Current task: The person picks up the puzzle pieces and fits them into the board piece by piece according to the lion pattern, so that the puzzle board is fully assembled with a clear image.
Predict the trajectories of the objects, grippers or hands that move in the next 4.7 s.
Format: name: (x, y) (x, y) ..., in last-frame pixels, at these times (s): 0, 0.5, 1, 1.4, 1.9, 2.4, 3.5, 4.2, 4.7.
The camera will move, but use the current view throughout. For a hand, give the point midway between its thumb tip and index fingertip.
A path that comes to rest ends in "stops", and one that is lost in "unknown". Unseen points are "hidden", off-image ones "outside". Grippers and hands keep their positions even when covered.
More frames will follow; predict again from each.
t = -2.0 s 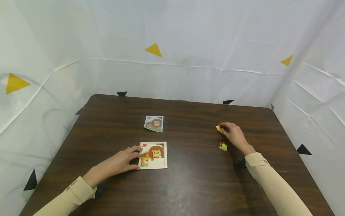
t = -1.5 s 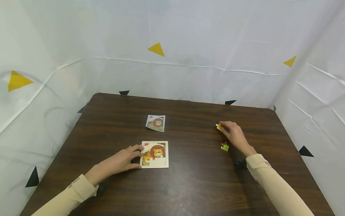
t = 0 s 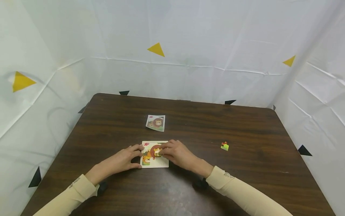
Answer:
yellow and green jigsaw piece: (158, 152) (154, 161) stops
right hand: (163, 154) (157, 163) (155, 162) (157, 166) (156, 167) (156, 166) (156, 167) (158, 167) (184, 146)

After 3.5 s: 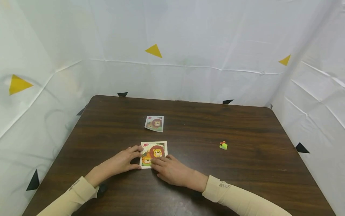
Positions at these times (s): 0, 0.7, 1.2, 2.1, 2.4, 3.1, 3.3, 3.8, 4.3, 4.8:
green and red-brown corner jigsaw piece: (224, 145) (224, 145) (224, 145) (224, 145) (224, 145) (222, 146) (222, 148) (221, 150) (218, 149) (207, 147)
right hand: (156, 167) (157, 167) (184, 146) (223, 142) (222, 143) (221, 144) (220, 144) (217, 147) (216, 145) (205, 143)

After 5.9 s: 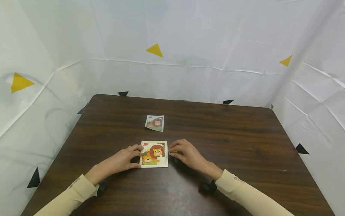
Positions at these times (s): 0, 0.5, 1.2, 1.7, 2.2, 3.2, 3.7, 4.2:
green and red-brown corner jigsaw piece: (172, 152) (161, 159) stops
right hand: (171, 152) (160, 160) (164, 162) stops

